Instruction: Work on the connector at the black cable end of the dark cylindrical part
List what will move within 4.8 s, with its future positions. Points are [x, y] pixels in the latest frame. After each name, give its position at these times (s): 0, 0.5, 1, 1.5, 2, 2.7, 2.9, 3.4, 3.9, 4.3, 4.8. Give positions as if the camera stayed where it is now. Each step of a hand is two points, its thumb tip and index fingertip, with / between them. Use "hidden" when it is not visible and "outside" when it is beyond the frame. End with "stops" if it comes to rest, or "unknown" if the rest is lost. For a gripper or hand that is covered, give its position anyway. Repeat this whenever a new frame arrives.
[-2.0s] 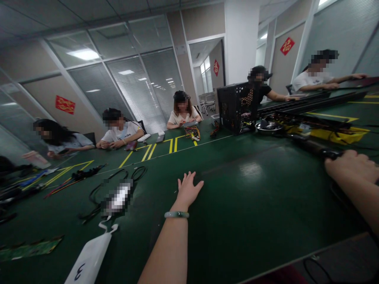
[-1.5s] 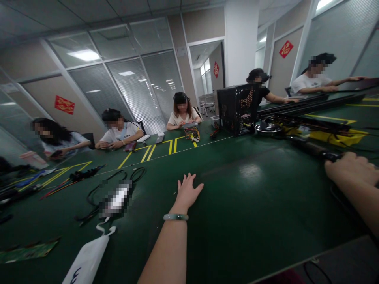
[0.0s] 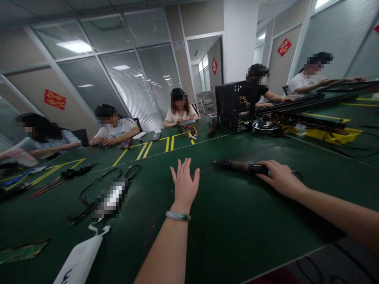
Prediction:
dark cylindrical electric screwdriver with black cable: [247, 167] [182, 193] [186, 191] stops
left hand: [198, 170]/[192, 159] [205, 174]/[202, 163] [212, 183]/[213, 174] [214, 181]/[214, 178] [215, 182]/[217, 180] stops
right hand: [259, 174]/[258, 166] [201, 195]/[195, 173] [221, 191]/[223, 189] [221, 174]/[222, 179] [223, 176]/[224, 178] [223, 181]/[222, 182] [221, 182]/[220, 183] [223, 181]/[223, 183] [220, 180]/[220, 182] stops

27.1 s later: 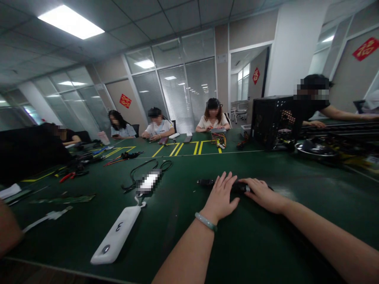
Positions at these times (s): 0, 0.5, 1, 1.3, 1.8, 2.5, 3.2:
dark cylindrical electric screwdriver with black cable: [224, 185] [213, 189] [209, 191] stops
left hand: [239, 198]/[237, 176] [233, 198]/[235, 175] [235, 199]/[233, 186] [234, 197]/[234, 186] [234, 199]/[235, 191] [234, 195]/[236, 192] [236, 196]/[237, 193]
right hand: [245, 192]/[238, 181] [233, 196]/[226, 182] [259, 180]/[261, 171] [258, 181]/[261, 171] [260, 178]/[261, 175] [244, 196]/[245, 199] [245, 196]/[245, 198]

